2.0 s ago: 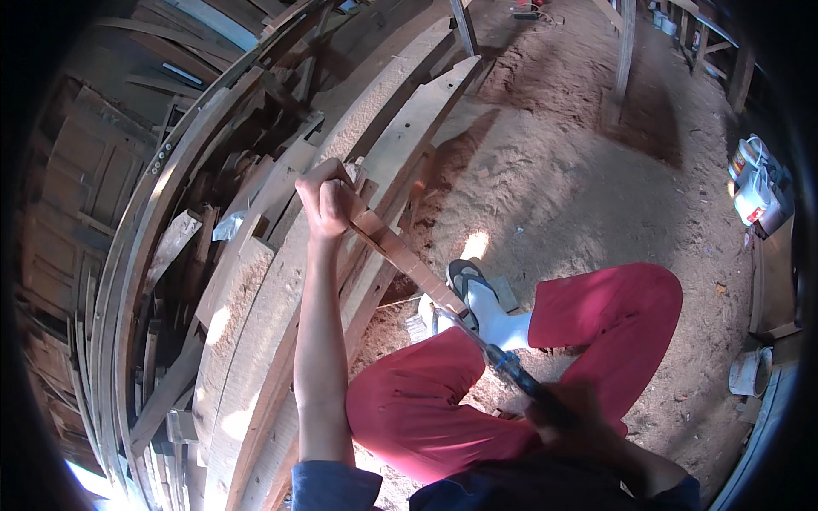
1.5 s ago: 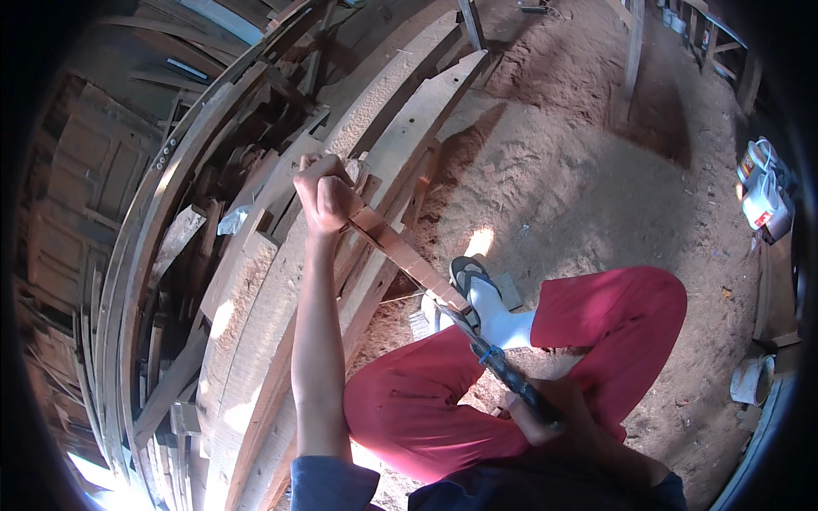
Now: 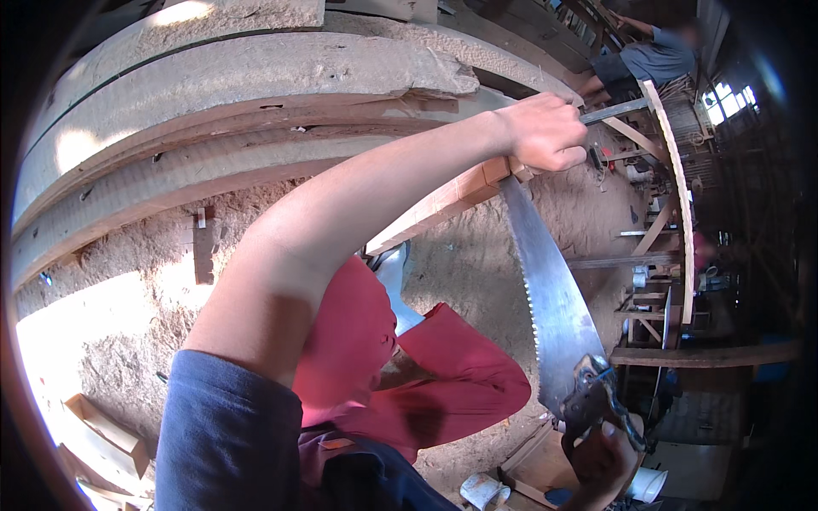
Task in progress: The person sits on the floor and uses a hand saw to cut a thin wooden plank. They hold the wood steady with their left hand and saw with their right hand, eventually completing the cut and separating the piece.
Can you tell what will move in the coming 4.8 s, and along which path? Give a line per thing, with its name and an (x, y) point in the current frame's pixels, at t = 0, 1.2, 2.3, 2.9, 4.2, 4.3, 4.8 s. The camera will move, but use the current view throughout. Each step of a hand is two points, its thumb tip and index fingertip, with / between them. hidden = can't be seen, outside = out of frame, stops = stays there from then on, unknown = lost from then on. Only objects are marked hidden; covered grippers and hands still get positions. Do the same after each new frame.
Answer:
hand saw: (565, 332) (548, 332) (552, 345) (538, 363) (513, 342) (519, 342) (514, 334)
thin wooden plank: (463, 194) (470, 197) (486, 223) (484, 199) (460, 187) stops
left hand: (578, 161)/(553, 148) (549, 151)/(538, 142) (540, 148)/(548, 147) (540, 138)/(531, 127) (551, 143)/(538, 132) stops
right hand: (604, 420)/(596, 412) (566, 405)/(559, 404) (549, 417)/(546, 426) (536, 439)/(536, 442) (528, 423)/(520, 430) (539, 429)/(531, 437) (535, 427)/(525, 425)

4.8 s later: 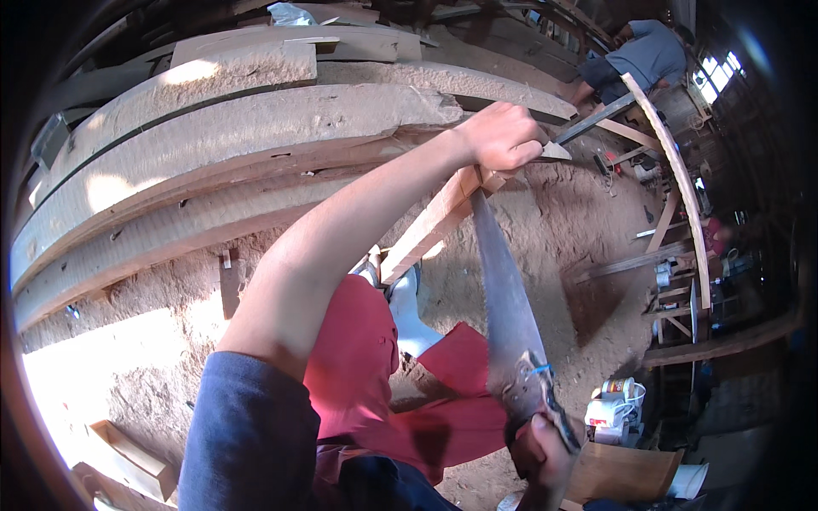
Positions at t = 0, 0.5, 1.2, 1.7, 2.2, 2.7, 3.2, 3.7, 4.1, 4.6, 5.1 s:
hand saw: (514, 335) (503, 330) (489, 337) (525, 357) (536, 377) (531, 376) (528, 361) (524, 356) (521, 343) (500, 344) (496, 357)
thin wooden plank: (447, 208) (440, 207) (457, 210) (474, 210) (464, 218) (461, 207) (470, 213) (474, 224) (478, 221) (468, 225) (439, 212)
left hand: (527, 150)/(517, 147) (520, 144)/(513, 141) (519, 152)/(507, 143) (509, 164)/(505, 148) (510, 158)/(504, 146) (500, 157)/(492, 142) (505, 157)/(491, 145) (512, 159)/(498, 154) (511, 172)/(502, 154) (509, 172)/(511, 163) (498, 148)/(493, 132)
right hand: (543, 422)/(534, 422) (528, 405)/(541, 394) (473, 432)/(503, 453) (501, 459)/(530, 471) (515, 474)/(553, 484) (503, 471)/(534, 482) (496, 433)/(515, 453) (492, 423)/(508, 441) (493, 422)/(518, 436) (479, 428)/(512, 443) (502, 472)/(533, 487)

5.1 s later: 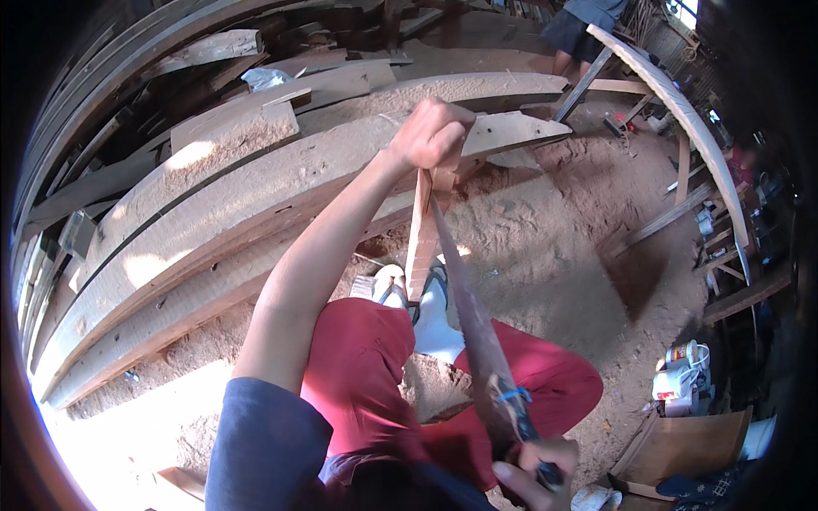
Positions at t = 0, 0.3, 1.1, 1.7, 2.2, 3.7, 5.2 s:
hand saw: (486, 351) (481, 348) (478, 350) (487, 355) (483, 340) (493, 349) (509, 317)
left hand: (461, 147)/(449, 134) (461, 139)/(451, 131) (455, 135)/(449, 131) (451, 135)/(442, 130) (468, 141)/(465, 133) (481, 133)/(471, 133) (507, 150)/(501, 149)
right hand: (501, 467)/(541, 483) (478, 461)/(521, 474) (477, 454)/(521, 466) (485, 455)/(529, 470) (481, 439)/(522, 459) (487, 457)/(524, 460) (548, 420)/(560, 420)

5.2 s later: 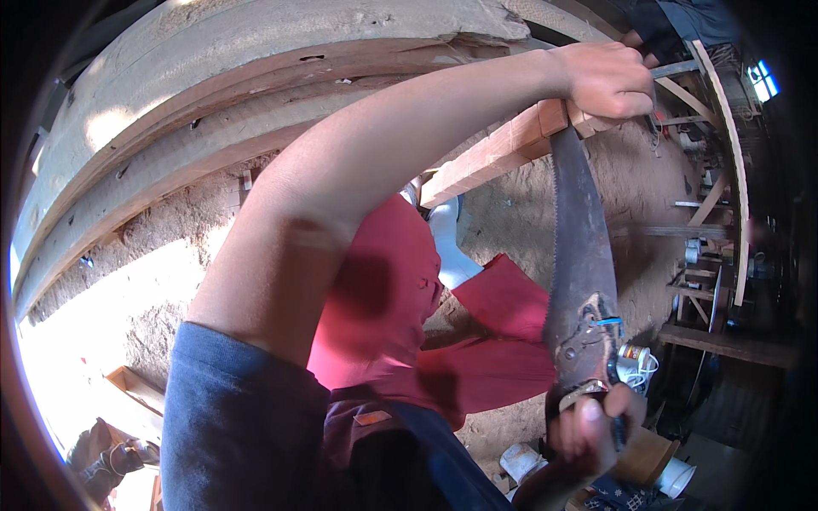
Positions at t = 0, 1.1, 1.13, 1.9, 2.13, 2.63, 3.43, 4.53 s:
hand saw: (583, 281) (612, 319) (612, 321) (600, 312) (594, 291) (578, 299) (578, 303) (572, 323)
thin wooden plank: (511, 144) (564, 159) (566, 160) (516, 135) (523, 147) (521, 154) (514, 133) (543, 141)
left hand: (635, 107)/(620, 100) (667, 151)/(645, 138) (667, 151)/(644, 137) (639, 91)/(631, 85) (640, 117)/(637, 107) (640, 123)/(640, 111) (606, 75)/(612, 67) (613, 69)/(585, 62)
right hand: (594, 407)/(605, 410) (626, 446)/(627, 448) (629, 445)/(630, 446) (614, 449)/(616, 449) (611, 390)/(617, 400) (575, 428)/(590, 436) (588, 433)/(604, 437) (530, 451)/(552, 449)

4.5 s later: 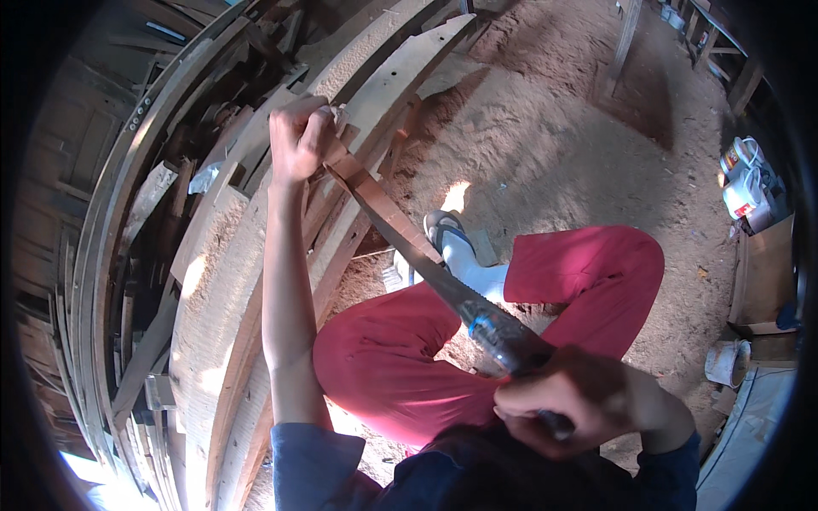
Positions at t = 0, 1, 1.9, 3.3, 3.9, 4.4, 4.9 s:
hand saw: (463, 303) (463, 271) (476, 249) (449, 276) (418, 278) (452, 301) (451, 286)
thin wooden plank: (371, 194) (384, 200) (373, 212) (391, 204) (370, 207) (380, 200) (388, 197)
left hand: (325, 109)/(323, 125) (366, 116)/(348, 112) (384, 108)/(371, 112) (383, 87)/(384, 96) (346, 114)/(343, 123) (338, 124)/(337, 124) (362, 126)/(345, 127)
right hand: (516, 434)/(540, 424) (504, 378)/(560, 378) (553, 345)/(583, 349) (539, 387)/(533, 373) (463, 396)/(510, 409) (482, 428)/(534, 425) (487, 410)/(546, 410)

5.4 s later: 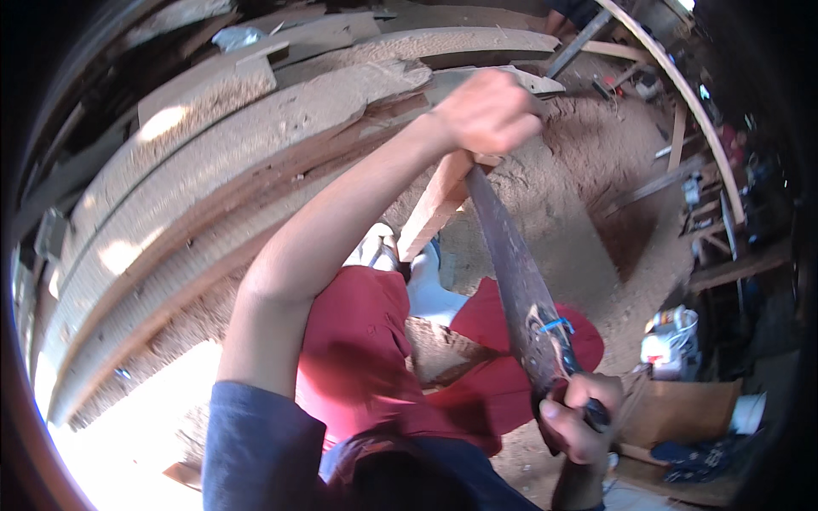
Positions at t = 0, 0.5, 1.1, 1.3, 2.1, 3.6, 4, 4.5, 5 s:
hand saw: (524, 294) (529, 291) (548, 291) (547, 299) (537, 300) (517, 304) (536, 298) (520, 310) (536, 307)
thin wooden plank: (444, 192) (430, 192) (432, 191) (435, 191) (428, 186) stops
left hand: (528, 129)/(507, 122) (528, 109)/(502, 108) (527, 107)/(502, 107) (529, 105)/(504, 104) (517, 97)/(501, 99) (506, 96)/(506, 89) (504, 89)/(503, 82) stops
right hand: (543, 408)/(576, 424) (570, 402)/(583, 408) (600, 444)/(617, 439) (599, 431)/(616, 433) (572, 445)/(595, 444) (545, 438)/(571, 444) (556, 455)/(576, 445) (549, 436)/(573, 440) (586, 432)/(600, 436)

